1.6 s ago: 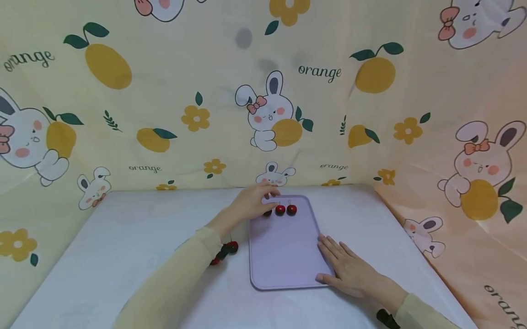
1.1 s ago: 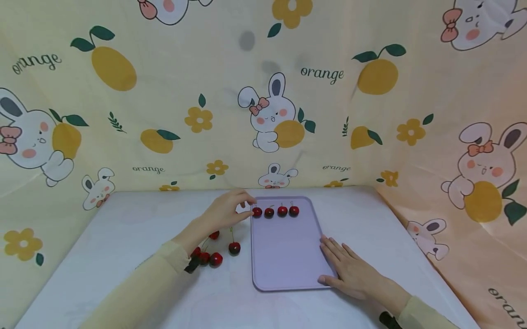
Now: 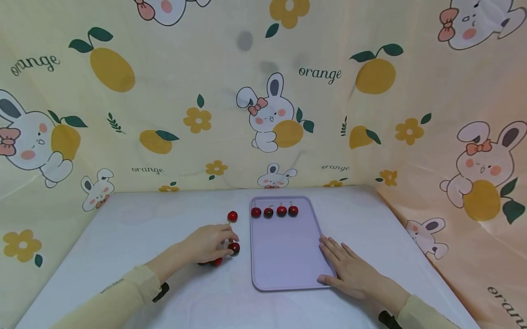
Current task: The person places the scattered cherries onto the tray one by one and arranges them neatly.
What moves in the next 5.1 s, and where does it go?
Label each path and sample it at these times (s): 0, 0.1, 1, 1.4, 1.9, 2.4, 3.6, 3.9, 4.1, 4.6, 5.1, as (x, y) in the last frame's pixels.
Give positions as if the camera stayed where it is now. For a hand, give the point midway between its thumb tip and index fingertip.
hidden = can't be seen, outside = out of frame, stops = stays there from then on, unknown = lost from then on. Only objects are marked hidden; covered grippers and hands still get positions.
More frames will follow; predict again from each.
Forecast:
dark red cherry: (234, 248) (234, 248) (235, 248) (235, 248) (241, 241) (252, 236) (257, 233) stops
left hand: (240, 248) (240, 249) (241, 251) (242, 251) (247, 243) (258, 239) (263, 234) (263, 234) (263, 234) (258, 218) (241, 205)

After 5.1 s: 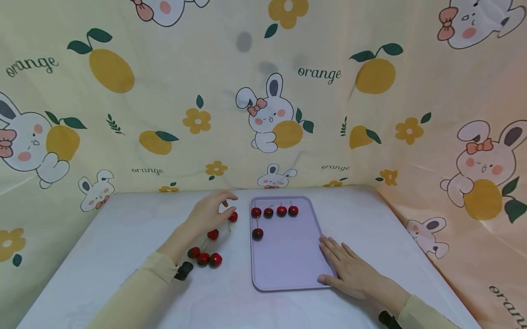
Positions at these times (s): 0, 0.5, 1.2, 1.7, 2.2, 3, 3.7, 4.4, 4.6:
red cherry: (213, 234) (213, 234) (214, 233) (215, 234) (214, 228) (242, 215) (270, 219) (274, 231) (275, 231)
left hand: (241, 205) (226, 218) (220, 231) (222, 235) (222, 229) (248, 216) (276, 221) (278, 228) (278, 229)

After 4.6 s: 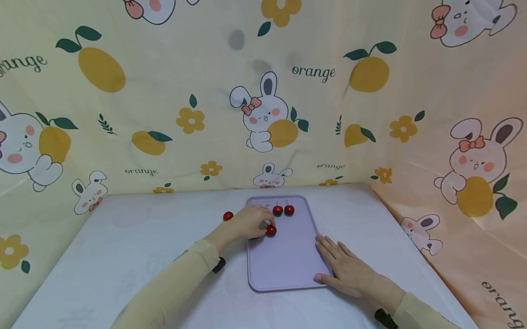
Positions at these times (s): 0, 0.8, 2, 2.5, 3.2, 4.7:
left hand: (274, 228) (278, 231) (274, 228) (252, 209) (235, 216) (235, 221)

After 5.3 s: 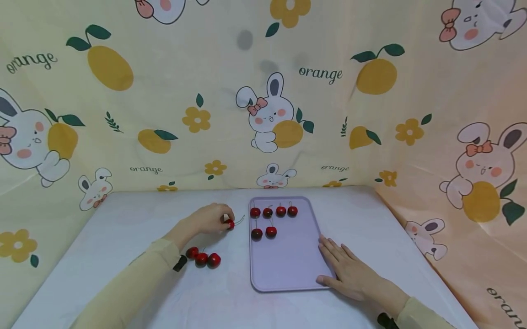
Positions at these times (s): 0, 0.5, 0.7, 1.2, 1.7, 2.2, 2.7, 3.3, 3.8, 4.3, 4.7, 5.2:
red cherry: (230, 224) (229, 225) (230, 223) (243, 215) (265, 214) (279, 217) (285, 225) (283, 231) stops
left hand: (236, 225) (236, 227) (237, 226) (251, 218) (271, 217) (286, 219) (292, 226) (291, 233) (291, 234) (290, 231) (286, 223) (261, 213)

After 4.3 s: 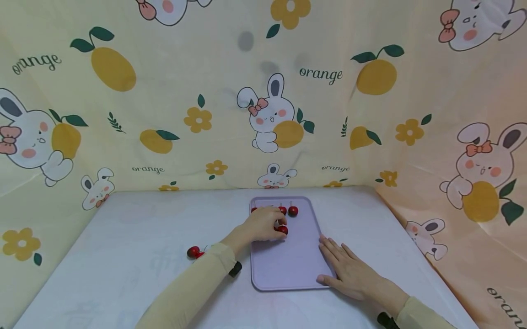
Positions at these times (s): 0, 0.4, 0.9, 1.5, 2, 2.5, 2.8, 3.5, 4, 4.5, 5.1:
red cherry: (194, 252) (194, 252) (194, 252) (194, 252) (194, 252) (195, 251) (194, 251) (194, 243) (207, 234) (227, 224) (257, 225)
left hand: (291, 231) (286, 223) (261, 212) (223, 222) (206, 240) (204, 251) (204, 253) (205, 246) (219, 236) (238, 227) (265, 226)

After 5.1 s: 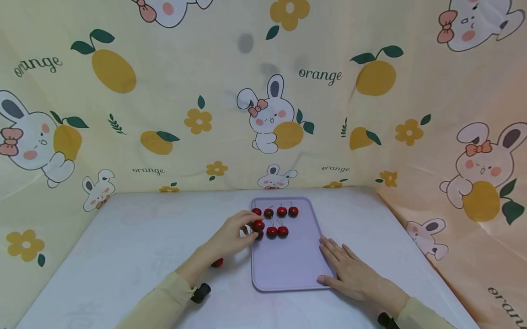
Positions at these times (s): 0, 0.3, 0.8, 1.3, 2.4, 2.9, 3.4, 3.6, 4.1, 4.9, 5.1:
red cherry: (258, 226) (270, 225) (284, 218) (293, 220) (295, 229) stops
left hand: (266, 227) (277, 225) (291, 220) (299, 222) (301, 231) (301, 231) (302, 230) (302, 228) (292, 218) (246, 224) (230, 235)

